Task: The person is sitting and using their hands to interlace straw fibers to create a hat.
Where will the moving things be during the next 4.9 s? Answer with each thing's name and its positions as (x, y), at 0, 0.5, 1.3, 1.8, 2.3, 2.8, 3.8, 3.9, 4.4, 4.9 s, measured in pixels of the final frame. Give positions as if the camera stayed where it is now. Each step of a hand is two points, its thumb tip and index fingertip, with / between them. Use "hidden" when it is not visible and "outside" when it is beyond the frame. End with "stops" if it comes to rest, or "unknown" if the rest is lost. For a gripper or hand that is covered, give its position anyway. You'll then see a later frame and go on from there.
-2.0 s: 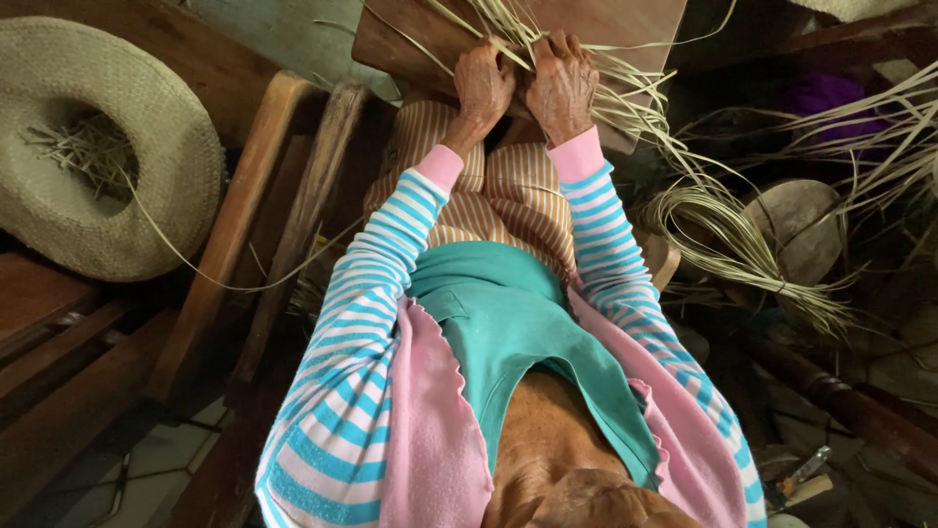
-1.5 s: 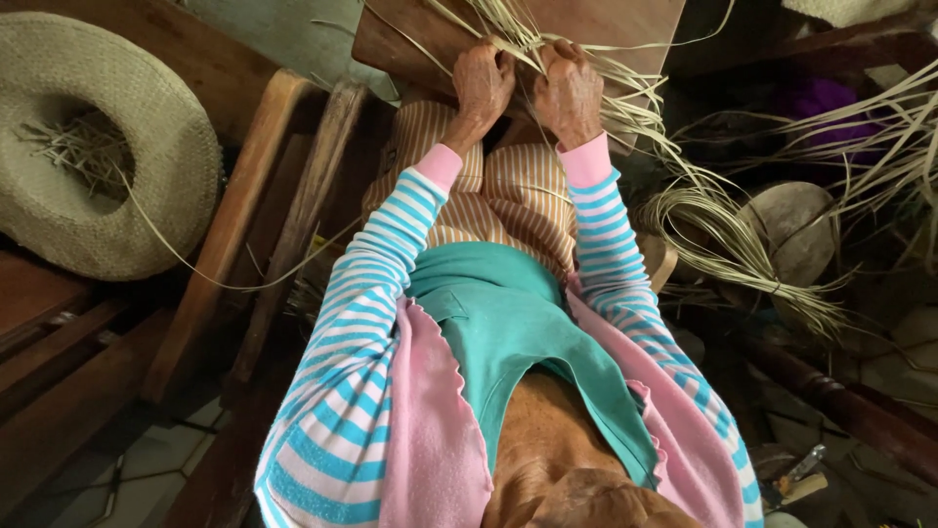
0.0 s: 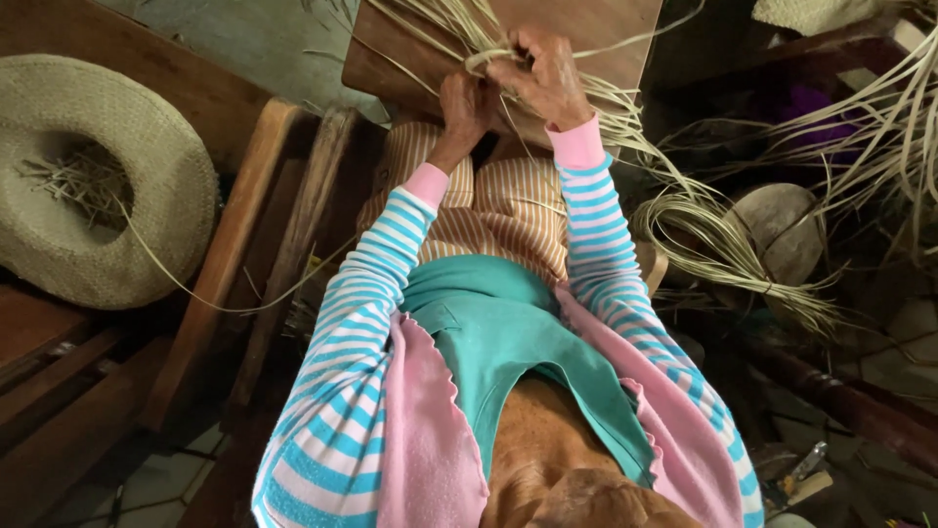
partly woven bunch of straw fibers: (492, 62) (500, 56) (505, 72) (509, 69) (510, 73) (512, 77) (501, 62) stops
left hand: (490, 76)/(484, 83) (480, 81)/(484, 73) (485, 88)/(490, 79) (487, 78)/(478, 83) (490, 74)/(490, 83) (493, 70)/(476, 88) (485, 89)/(483, 87) (476, 94)/(478, 89) (485, 90)/(487, 69) (483, 89)/(484, 78)
right hand: (490, 58)/(503, 59) (521, 61)/(518, 46) (498, 81)/(510, 73) (511, 89)/(530, 94) (512, 69)/(521, 77) (528, 96)/(522, 82) (511, 55)/(530, 71) (497, 54)/(525, 72) (506, 60)/(521, 66) (511, 78)/(523, 37)

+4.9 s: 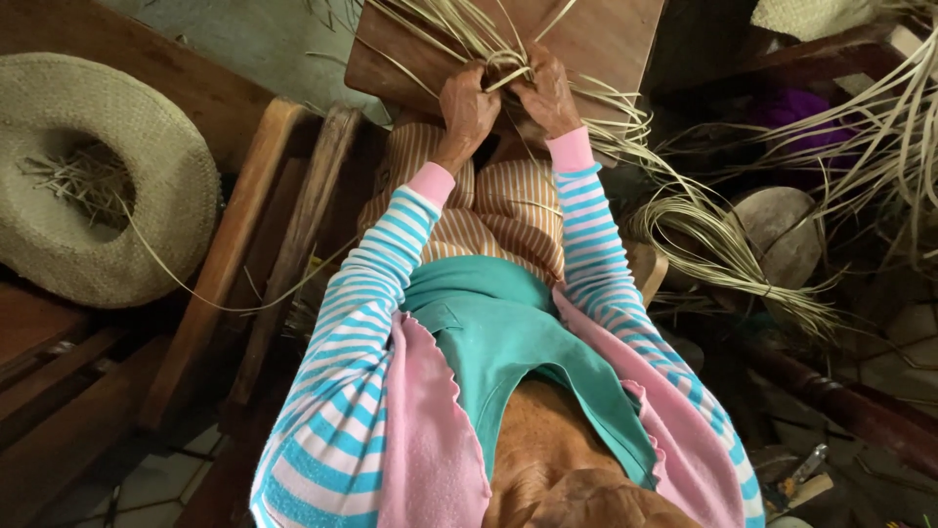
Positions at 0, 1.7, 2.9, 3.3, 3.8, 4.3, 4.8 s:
left hand: (485, 93)/(486, 81) (491, 93)/(501, 76) (482, 95)/(487, 80) (500, 89)/(492, 81) (509, 77)/(509, 65) (487, 89)/(498, 75) (497, 77)/(492, 82)
right hand: (513, 81)/(524, 42) (542, 79)/(532, 79) (510, 68)/(515, 77) (502, 61)/(527, 77) (517, 74)/(518, 56) (520, 88)/(516, 64) (513, 83)/(516, 83)

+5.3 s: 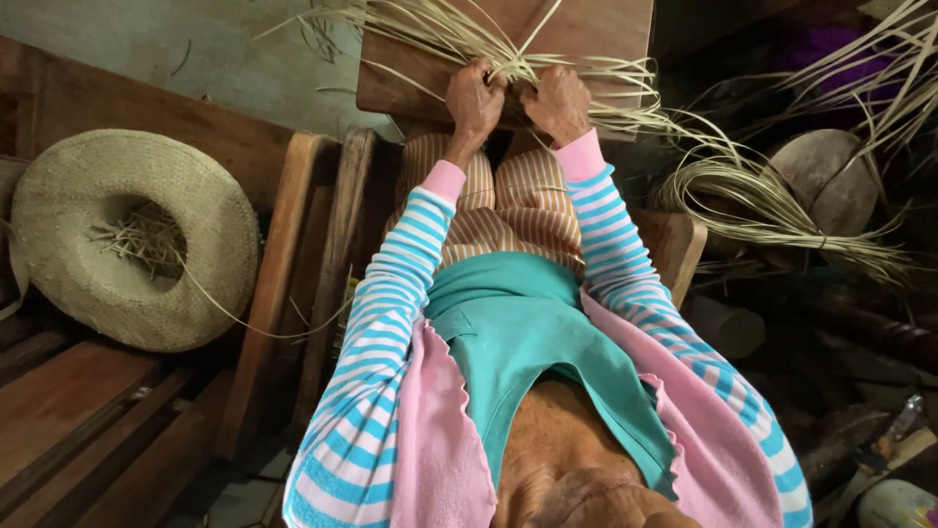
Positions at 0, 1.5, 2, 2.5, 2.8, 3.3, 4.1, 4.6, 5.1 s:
right hand: (525, 92)/(544, 96) (515, 64)/(504, 64) (513, 70)/(516, 63) (518, 75)/(520, 69) (513, 89)/(520, 47) (521, 101)/(512, 85) (528, 97)/(547, 102) (546, 78)/(536, 105) (522, 71)/(517, 72)

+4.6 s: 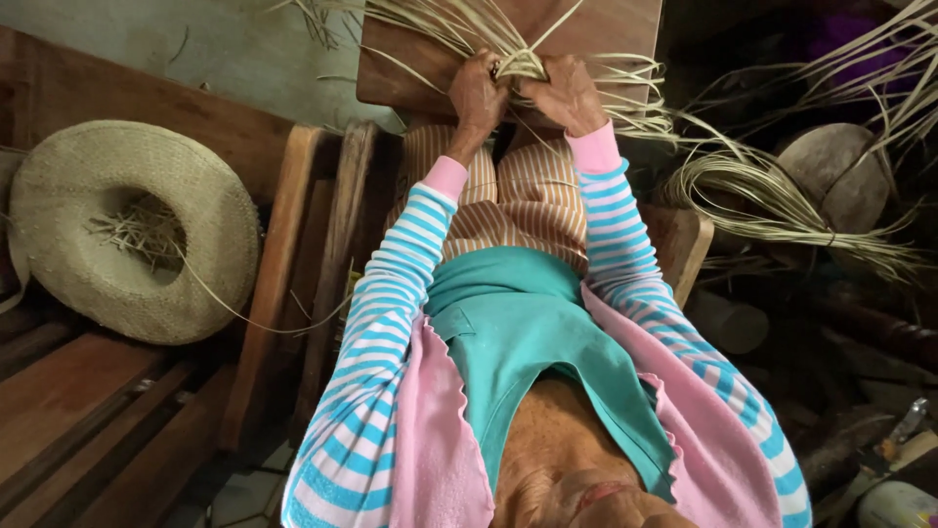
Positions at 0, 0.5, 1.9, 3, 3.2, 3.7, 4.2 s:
left hand: (507, 71)/(504, 71) (505, 73)/(496, 73) (499, 87)/(487, 92) (499, 87)/(504, 70) (497, 86)/(499, 77) (490, 91)/(480, 81) (508, 77)/(509, 74)
right hand: (552, 67)/(542, 94) (528, 58)/(522, 59) (533, 61)/(527, 33) (518, 71)/(531, 38) (525, 77)/(526, 63) (517, 93)/(520, 79) (539, 74)/(541, 68)

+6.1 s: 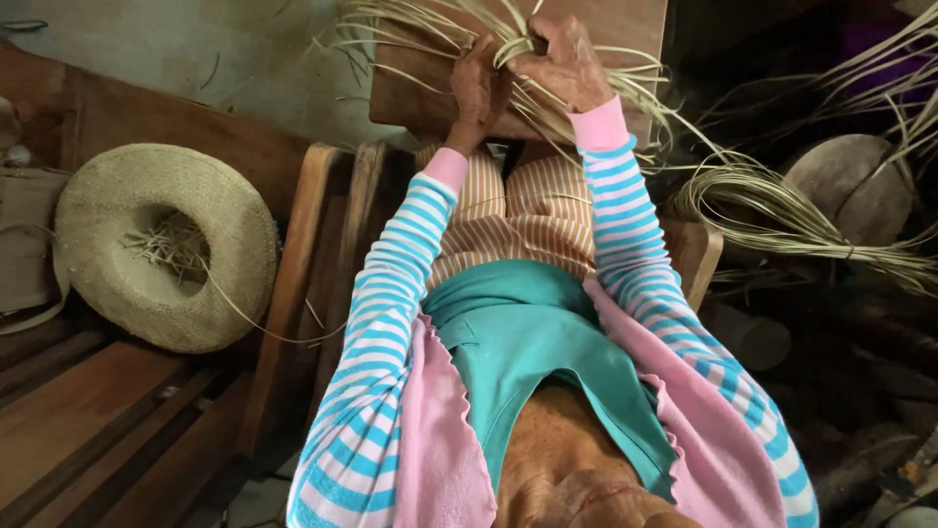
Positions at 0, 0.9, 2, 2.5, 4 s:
partly woven bunch of straw fibers: (514, 50) (517, 50) (526, 58) (524, 59) (535, 69)
left hand: (504, 65)/(507, 56) (510, 68)/(501, 66) (505, 79)/(505, 73) (505, 75)/(504, 74) (508, 85)/(514, 77)
right hand: (525, 51)/(515, 47) (525, 70)/(518, 54) (523, 74)/(557, 77) (542, 77)/(551, 80) (557, 85)/(558, 74)

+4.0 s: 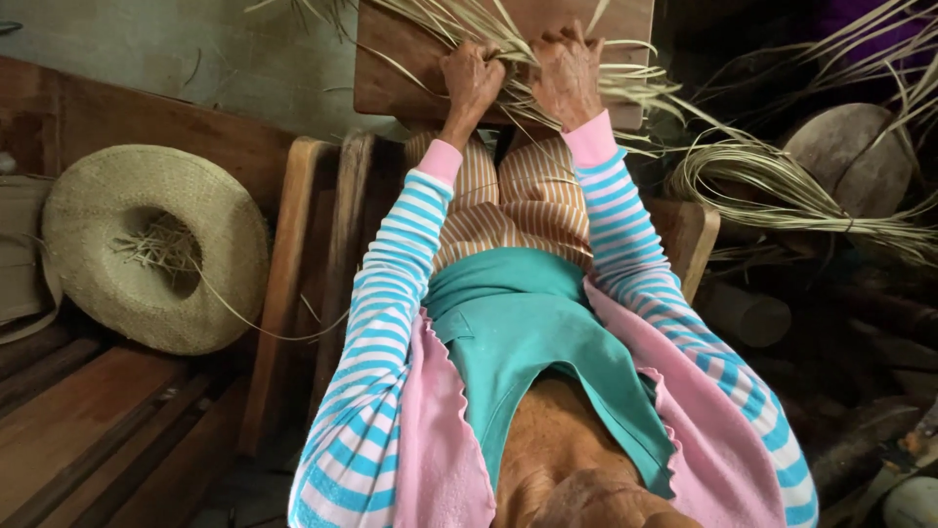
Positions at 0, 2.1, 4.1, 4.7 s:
partly woven bunch of straw fibers: (516, 53) (503, 66) (489, 70) (480, 61)
left hand: (489, 70)/(495, 62) (500, 72)/(489, 73) outside/(311, 24) (459, 72)/(457, 84)
right hand: (538, 69)/(538, 58) (493, 123)/(522, 75) (500, 98)/(503, 64) (511, 89)/(504, 55)

